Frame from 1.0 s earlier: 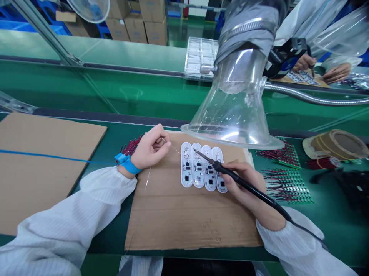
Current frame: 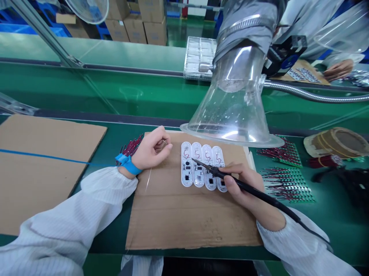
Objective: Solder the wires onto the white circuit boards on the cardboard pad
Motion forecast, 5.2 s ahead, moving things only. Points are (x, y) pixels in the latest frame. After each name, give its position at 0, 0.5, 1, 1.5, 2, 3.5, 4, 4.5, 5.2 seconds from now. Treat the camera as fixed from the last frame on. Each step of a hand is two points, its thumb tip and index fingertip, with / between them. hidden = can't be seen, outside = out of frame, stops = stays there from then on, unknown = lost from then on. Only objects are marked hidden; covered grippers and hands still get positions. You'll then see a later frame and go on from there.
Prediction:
black soldering iron: (228, 178) (222, 177) (222, 180) (257, 175) (283, 221) (275, 228) (271, 226) (269, 226) (261, 224)
thin solder wire: (151, 166) (151, 166) (152, 166) (157, 172) (184, 200) (186, 200) (185, 199) (184, 199) (179, 196)
left hand: (170, 145)/(168, 147) (170, 146)/(167, 148) (168, 144)/(165, 145) (175, 151)/(174, 153) (213, 175)/(213, 179) (212, 178)/(213, 184) (212, 178)/(212, 183) (212, 179)/(212, 184) (206, 175)/(206, 180)
right hand: (220, 175)/(217, 172) (212, 177)/(209, 171) (213, 178)/(209, 173) (252, 168)/(247, 167) (286, 216)/(274, 214) (271, 217)/(263, 216) (268, 217)/(260, 216) (266, 216)/(258, 215) (257, 214)/(249, 213)

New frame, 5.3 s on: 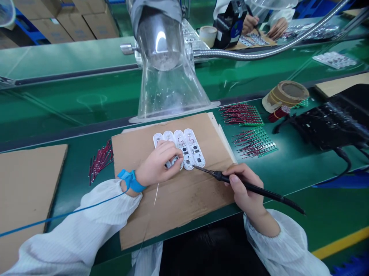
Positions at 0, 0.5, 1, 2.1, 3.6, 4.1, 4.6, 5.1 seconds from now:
black soldering iron: (234, 180) (232, 180) (231, 181) hidden (219, 177) stops
thin solder wire: (159, 184) (159, 183) (159, 184) (164, 202) (137, 169) stops
left hand: (181, 157)/(181, 162) (181, 158)/(181, 163) (180, 158)/(180, 163) (197, 176)/(196, 178) (156, 147)/(153, 145) stops

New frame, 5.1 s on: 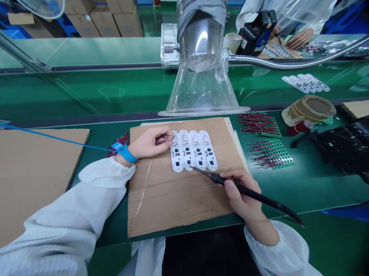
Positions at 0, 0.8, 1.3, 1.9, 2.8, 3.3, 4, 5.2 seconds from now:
black soldering iron: (231, 184) (226, 183) (222, 185) (222, 184) (218, 185) (218, 184) (216, 184) (340, 148)
left hand: (171, 145)/(168, 144) (165, 145)/(164, 142) (165, 145)/(165, 143) (165, 146)/(165, 143) (163, 147)/(165, 144) (163, 148)/(165, 145) (163, 149)/(165, 146) (169, 140)/(165, 139)
right hand: (221, 180)/(220, 177) (219, 178)/(217, 176) (213, 179)/(212, 177) (214, 179)/(213, 176) (210, 180)/(209, 178) (210, 181)/(209, 177) (207, 183)/(207, 176) (333, 141)/(325, 133)

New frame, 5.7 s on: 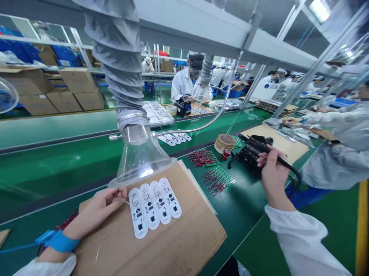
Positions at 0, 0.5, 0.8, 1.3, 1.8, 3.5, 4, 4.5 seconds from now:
black soldering iron: (268, 150) (275, 145) (280, 142) hidden hidden hidden hidden hidden
brown cardboard pad: (153, 234) (153, 234) (150, 236) (145, 241) (38, 217) (153, 222) (149, 227) (149, 227)
white oval circuit board: hidden hidden hidden hidden hidden hidden (104, 161) (124, 202)
white oval circuit board: hidden hidden hidden hidden hidden hidden (113, 154) (138, 199)

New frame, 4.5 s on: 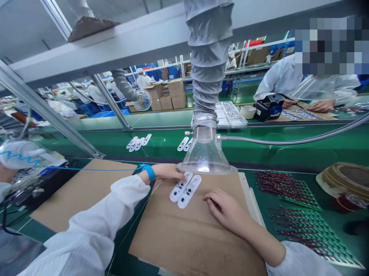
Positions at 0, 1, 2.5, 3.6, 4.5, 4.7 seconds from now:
white oval circuit board: (183, 144) (177, 147) (181, 189) (182, 195) (183, 199) (186, 198)
white oval circuit board: (189, 144) (181, 149) (190, 192) (192, 200) (192, 201) (194, 198)
white oval circuit board: (180, 187) (186, 199) (199, 203) (202, 201) (202, 202) (202, 195)
white oval circuit board: (190, 191) (202, 204) (208, 195) (211, 199) (212, 200) (212, 193)
left hand: (184, 178)/(178, 175) (179, 151)/(174, 149) (183, 188)/(184, 184) (188, 195)/(182, 194) (181, 190)/(180, 200) (196, 213)/(190, 224)
right hand: (209, 201)/(203, 203) (204, 212)/(197, 202) (202, 229)/(200, 201) (200, 231)/(200, 200) (197, 220)/(200, 193) (194, 222)/(199, 207)

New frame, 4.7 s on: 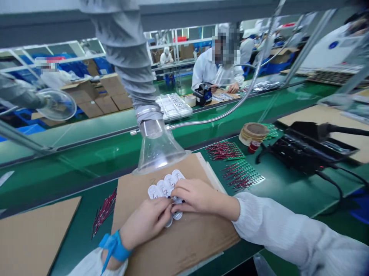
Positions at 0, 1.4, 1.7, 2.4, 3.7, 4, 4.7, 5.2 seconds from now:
black soldering iron: hidden outside (220, 159) (206, 169) (202, 174) (201, 175) (197, 178) (193, 180)
thin solder wire: hidden (132, 222) (134, 216) (136, 211) stops
white oval circuit board: (157, 196) (161, 205) stops
white oval circuit board: (165, 191) (170, 198) stops
white oval circuit board: (171, 184) (177, 191) stops
white oval circuit board: (179, 178) (184, 186) stops
left hand: (170, 204)/(168, 216) (154, 178)/(151, 181) (150, 181)/(147, 185) (147, 186)/(144, 191) (148, 187)/(147, 191) (150, 187)/(149, 190) (146, 184)/(144, 188) (148, 185)/(146, 189)

